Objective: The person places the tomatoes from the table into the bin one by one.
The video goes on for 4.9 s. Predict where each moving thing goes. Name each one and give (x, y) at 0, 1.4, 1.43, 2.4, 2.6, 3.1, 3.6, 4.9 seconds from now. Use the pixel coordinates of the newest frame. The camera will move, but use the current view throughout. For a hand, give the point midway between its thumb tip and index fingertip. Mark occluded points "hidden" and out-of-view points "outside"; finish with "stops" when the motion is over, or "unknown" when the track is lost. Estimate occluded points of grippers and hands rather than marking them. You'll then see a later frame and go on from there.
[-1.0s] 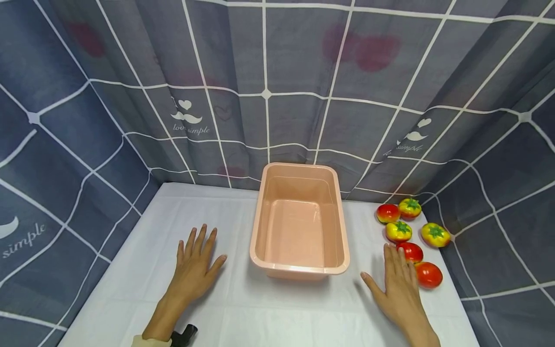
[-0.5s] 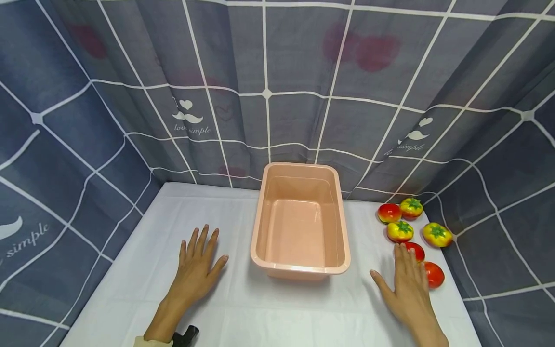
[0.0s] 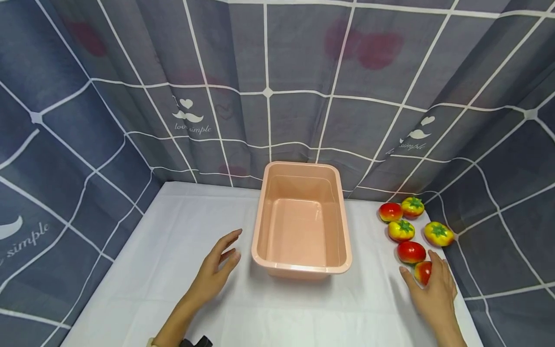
red and yellow tomato: (424, 273) (425, 268) (424, 267) (367, 239) (350, 237) (322, 244) (280, 249) (280, 249)
left hand: (236, 244) (254, 243) stops
right hand: (419, 263) (431, 270) (431, 269) (371, 241) (354, 240) (335, 247) (346, 246) (407, 261)

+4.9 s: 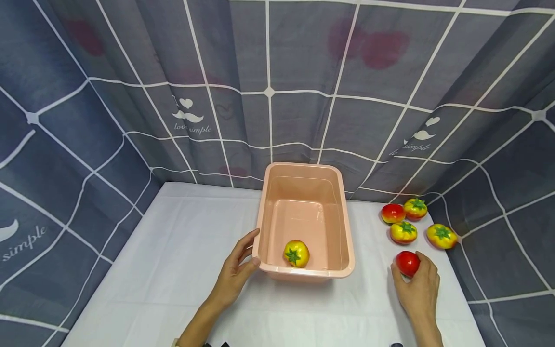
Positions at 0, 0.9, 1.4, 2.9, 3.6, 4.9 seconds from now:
red and yellow tomato: (408, 263) (406, 263) (398, 259) (344, 245) (322, 255) (288, 220)
right hand: (410, 264) (410, 264) (400, 261) (343, 247) (332, 251) (372, 236)

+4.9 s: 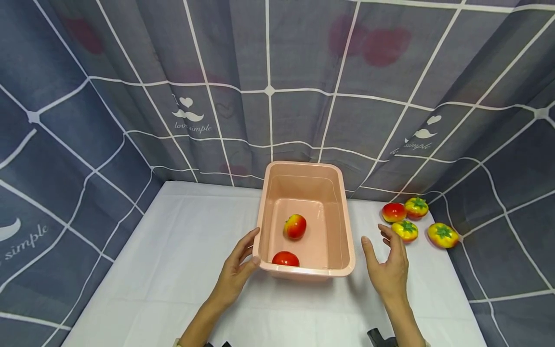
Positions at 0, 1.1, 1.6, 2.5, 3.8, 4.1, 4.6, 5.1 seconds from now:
red and yellow tomato: (405, 230) (404, 231) (404, 230) (404, 235) (367, 229) (350, 229) (339, 234) (310, 259)
right hand: (373, 235) (407, 230) (409, 229) (407, 233) (367, 227) (349, 229) (337, 235) (336, 235)

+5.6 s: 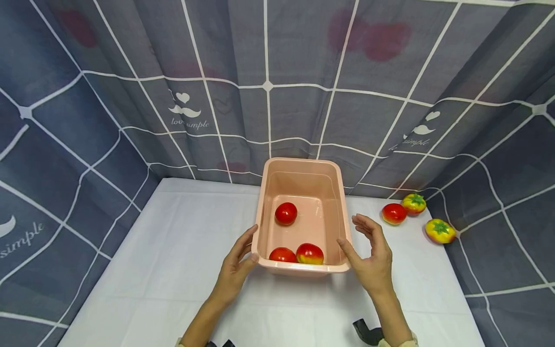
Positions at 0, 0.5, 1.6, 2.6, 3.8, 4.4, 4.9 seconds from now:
red and yellow tomato: (394, 214) (394, 214) (394, 214) (390, 214) (365, 223) (347, 227) (314, 209)
right hand: (348, 230) (384, 217) (398, 214) (394, 214) (365, 227) (347, 231) (346, 232)

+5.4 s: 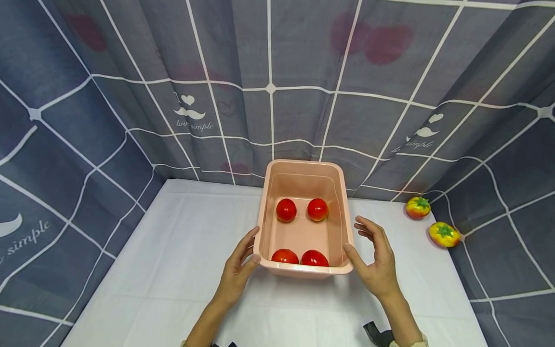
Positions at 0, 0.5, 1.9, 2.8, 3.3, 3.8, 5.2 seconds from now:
red and yellow tomato: (444, 234) (444, 234) (441, 233) (440, 235) (440, 231) (404, 233) (348, 235)
right hand: (351, 235) (368, 232) (440, 225) (444, 231) (441, 226) (400, 227) (342, 232)

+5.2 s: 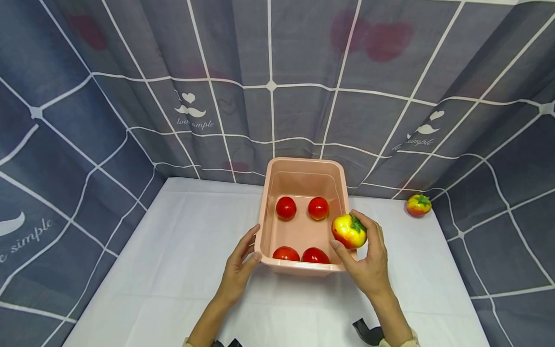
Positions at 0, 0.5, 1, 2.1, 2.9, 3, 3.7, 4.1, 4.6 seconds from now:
red and yellow tomato: (349, 231) (305, 237) stops
right hand: (343, 229) (347, 230) (350, 230) (391, 225) (414, 215) (416, 214) (427, 208) stops

